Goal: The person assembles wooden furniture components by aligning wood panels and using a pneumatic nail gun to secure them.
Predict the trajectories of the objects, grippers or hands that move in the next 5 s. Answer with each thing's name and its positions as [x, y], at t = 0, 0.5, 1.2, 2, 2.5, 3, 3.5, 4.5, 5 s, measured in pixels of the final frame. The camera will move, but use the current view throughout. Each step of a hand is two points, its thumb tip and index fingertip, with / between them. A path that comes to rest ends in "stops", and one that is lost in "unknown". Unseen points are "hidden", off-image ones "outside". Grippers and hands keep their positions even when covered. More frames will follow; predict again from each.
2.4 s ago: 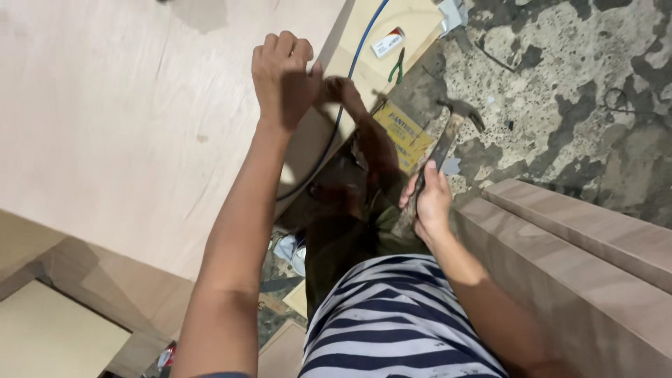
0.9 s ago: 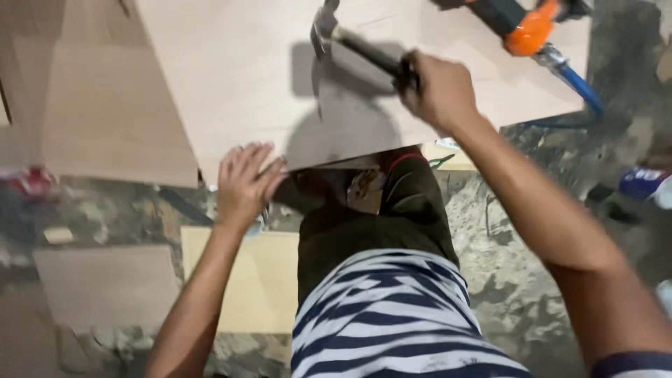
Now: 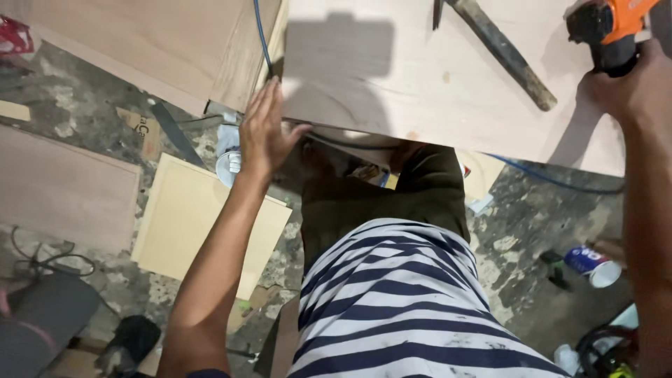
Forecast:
orange pneumatic nail gun: [614, 26] [655, 11] [336, 121] [325, 118] [356, 101] [521, 170] [566, 227] [590, 342] [526, 189]
left hand: [312, 126]/[278, 82] [326, 125]/[289, 89] [330, 121]/[291, 91] [331, 117]/[295, 92] [326, 122]/[291, 94] [299, 115]/[304, 106] [420, 131]/[421, 136] unknown
right hand: [599, 78]/[623, 61] [639, 59]/[627, 43] [359, 164]/[372, 166] [355, 156]/[361, 150] [384, 149]/[389, 153] [509, 212]/[524, 225] [539, 259]/[547, 259] [558, 344]/[561, 348] [530, 239]/[550, 249]

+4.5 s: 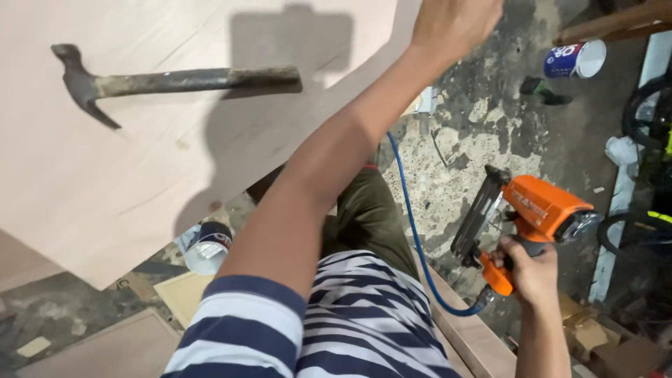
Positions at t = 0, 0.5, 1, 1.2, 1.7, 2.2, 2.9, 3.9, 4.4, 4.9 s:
orange pneumatic nail gun: [530, 215] [334, 160] [121, 244] [116, 246] [110, 231] [112, 240] [93, 273] [143, 227] [164, 204] [174, 224]
right hand: [503, 238]/[508, 240] [372, 203]/[394, 198] [174, 248]/[168, 236] [171, 247]/[167, 240] [169, 232]/[167, 226] [174, 242]/[168, 233] [154, 264]/[140, 267] [211, 226]/[206, 216] [228, 206]/[221, 204] [232, 216]/[226, 216]

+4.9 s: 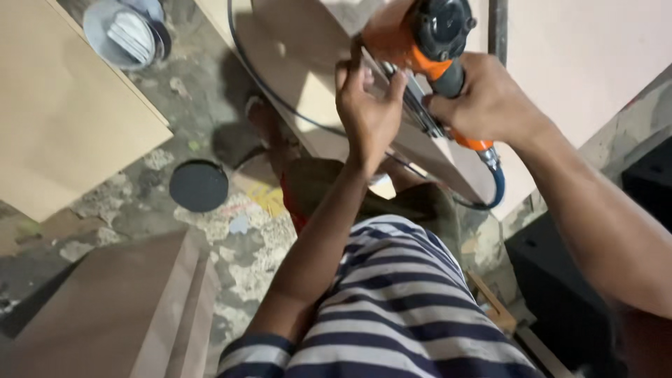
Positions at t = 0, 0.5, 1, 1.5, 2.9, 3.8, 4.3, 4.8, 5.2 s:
orange pneumatic nail gun: [418, 42] [438, 64] [452, 94] [468, 108] [503, 156] [516, 181] [522, 196] [538, 211] [534, 218]
left hand: [403, 70]/[356, 34] [417, 97]/[376, 67] [430, 117]/[392, 88] [443, 131]/[403, 103] [481, 174]/[443, 145] [488, 191]/[454, 160] [492, 201]/[464, 174] [496, 206]/[469, 186] [498, 219]/[474, 195]
right hand: [436, 104]/[453, 101] [447, 128]/[447, 124] [461, 149]/[457, 141] [471, 162]/[484, 165] [505, 200]/[512, 203] [517, 214]/[534, 222] [528, 225]/[513, 203] [531, 241]/[529, 225] [537, 256]/[534, 235]

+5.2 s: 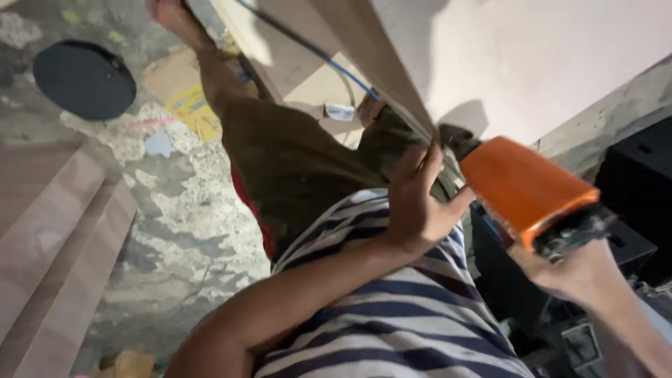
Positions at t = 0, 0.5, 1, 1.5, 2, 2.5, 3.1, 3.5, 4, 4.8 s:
orange pneumatic nail gun: [525, 191] [518, 203] [518, 213] [519, 220] [512, 221] [612, 240] [401, 188] [425, 167] [634, 131] [495, 216]
plywood cabinet with pale top panel: [504, 58] [504, 58] [504, 58] [504, 58] [504, 58] [504, 58] outside outside outside outside
left hand: [471, 184]/[443, 140] [475, 212]/[449, 146] [482, 228]/[450, 155] [484, 237]/[457, 166] [480, 237]/[455, 165] [380, 88]/[382, 31] unknown
right hand: [513, 249]/[518, 216] [514, 244]/[518, 207] [520, 252]/[522, 219] [516, 254]/[518, 226] [517, 262]/[520, 236] [550, 270]/[544, 282] [372, 226]/[379, 218] [395, 187]/[404, 187] [588, 153]/[593, 151] [467, 220]/[470, 222]

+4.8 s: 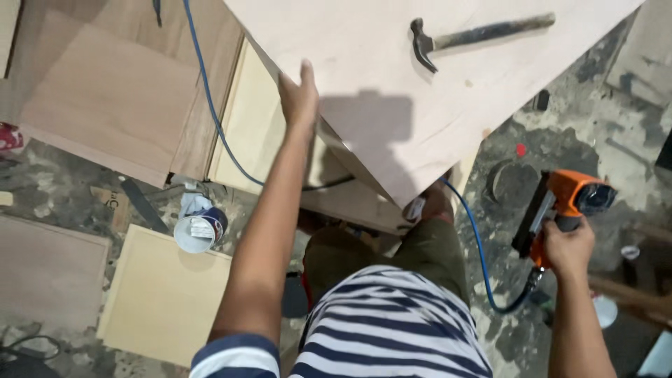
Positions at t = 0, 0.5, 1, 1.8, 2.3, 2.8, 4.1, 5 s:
orange pneumatic nail gun: [567, 202] [551, 203] [535, 206] [542, 208] [523, 151] [510, 183] [536, 197] [522, 200]
plywood cabinet with pale top panel: [420, 68] [399, 113] [396, 115] [407, 99] [412, 93] [407, 70] [414, 72] [397, 90]
left hand: [305, 62]/[283, 65] [413, 200]/[370, 177] [448, 251]/[440, 220] [339, 129]/[319, 116] [342, 130]/[327, 119] [332, 106]/[307, 97] [339, 122]/[311, 112] [422, 221]/[403, 210]
right hand: [548, 220]/[555, 219] [533, 224]/[541, 223] [520, 228]/[529, 229] [521, 230]/[528, 228] [503, 183]/[511, 200] [495, 217]/[504, 229] [518, 228]/[531, 237] [500, 230]/[516, 239]

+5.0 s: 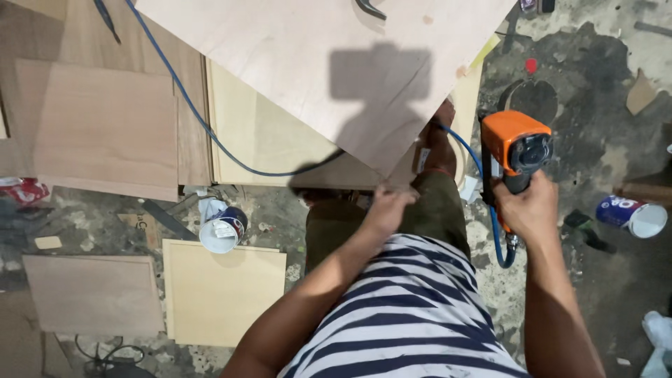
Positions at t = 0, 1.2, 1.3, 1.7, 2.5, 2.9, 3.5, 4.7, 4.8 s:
orange pneumatic nail gun: [514, 147] [511, 154] [495, 153] [506, 151] [531, 152] [516, 161] [557, 167] [555, 192] [555, 182]
plywood cabinet with pale top panel: [352, 63] [340, 26] [328, 38] [329, 53] [302, 71] [296, 72] [373, 46] stops
left hand: [409, 196]/[391, 186] [182, 112]/[167, 119] [194, 145]/[179, 151] [239, 212]/[189, 178] [238, 211]/[188, 201] [234, 213]/[185, 200] [440, 188]/[450, 182] [442, 198]/[444, 192] [441, 206]/[441, 197]
right hand: [497, 184]/[515, 191] [497, 186]/[507, 188] [486, 185]/[496, 185] [492, 182]/[504, 181] [512, 188]/[522, 188] [500, 192]/[509, 192] [530, 195]/[545, 189] [527, 211]/[541, 214] [530, 206]/[546, 202]

